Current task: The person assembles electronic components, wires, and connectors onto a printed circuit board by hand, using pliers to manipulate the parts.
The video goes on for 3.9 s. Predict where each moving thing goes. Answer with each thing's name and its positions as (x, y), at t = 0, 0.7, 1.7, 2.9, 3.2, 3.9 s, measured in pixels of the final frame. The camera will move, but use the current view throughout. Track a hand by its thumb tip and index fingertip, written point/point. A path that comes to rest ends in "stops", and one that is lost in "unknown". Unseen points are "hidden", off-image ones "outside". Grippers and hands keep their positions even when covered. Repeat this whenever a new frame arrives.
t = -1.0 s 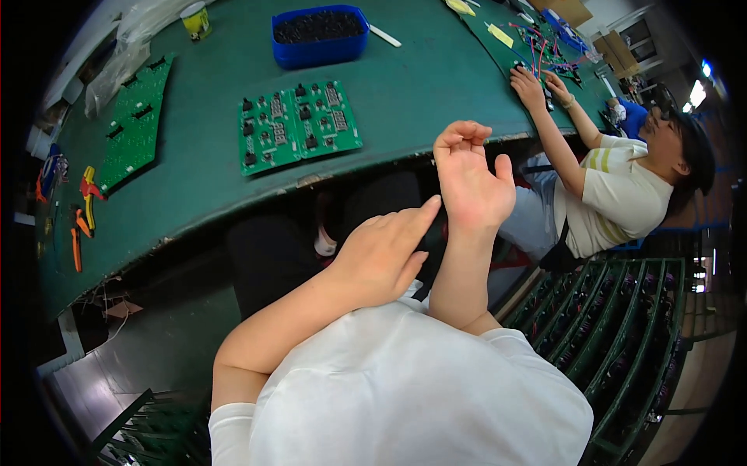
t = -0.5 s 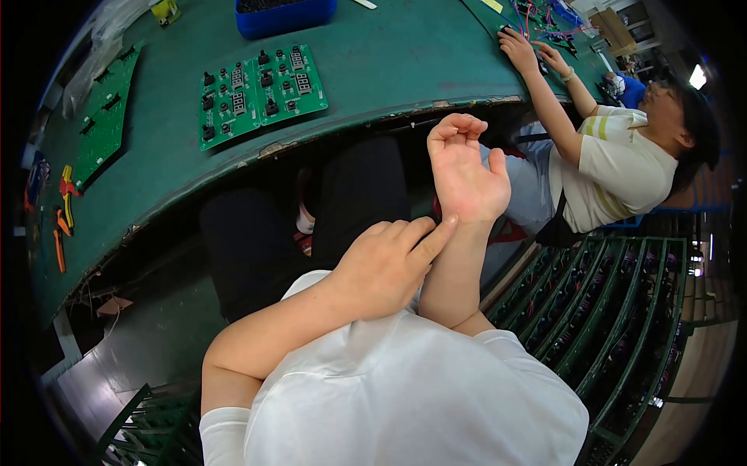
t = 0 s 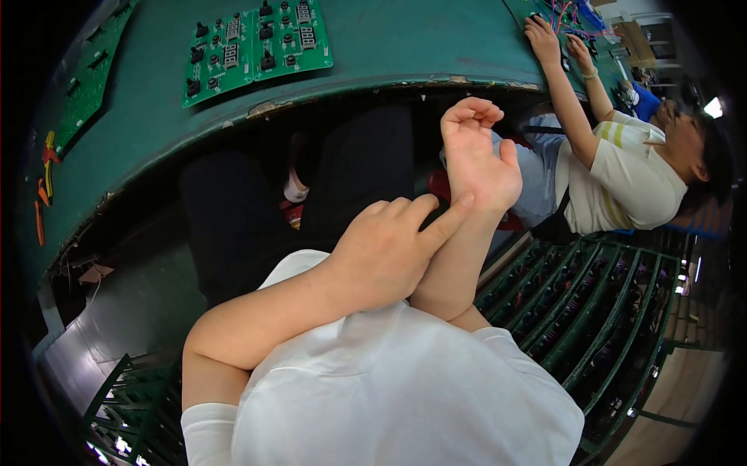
left hand: (418, 250)/(457, 199) (424, 252)/(459, 205) (303, 198)/(296, 200) (308, 211)/(311, 212) (313, 199)/(315, 200) (203, 126)/(199, 115)
right hand: (507, 137)/(502, 117) (499, 131)/(494, 112) (306, 149)/(296, 152) (263, 171)/(266, 171) (270, 164)/(271, 163) (328, 78)/(332, 89)

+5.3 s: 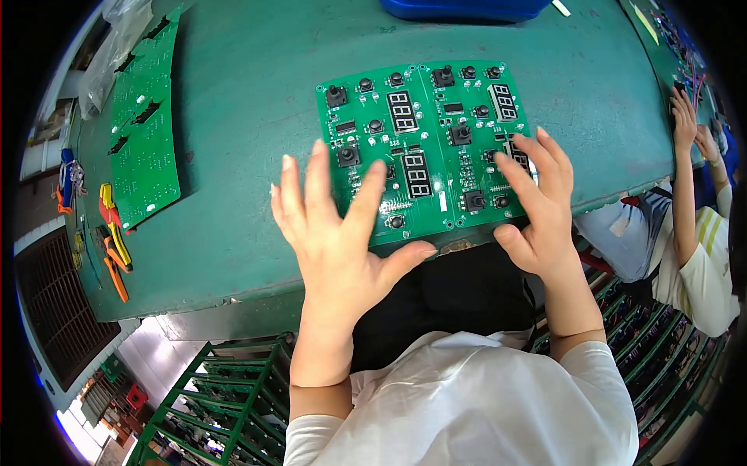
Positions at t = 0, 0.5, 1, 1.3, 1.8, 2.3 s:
left hand: (433, 244)/(375, 168) (435, 234)/(365, 143) (418, 208)/(363, 125) (402, 147)/(348, 60) (361, 133)/(338, 77) (377, 170)/(368, 119)
right hand: (492, 227)/(505, 162) (484, 209)/(502, 151) (494, 168)/(494, 109) (483, 169)/(496, 109) (483, 171)/(491, 111) (500, 167)/(506, 98)

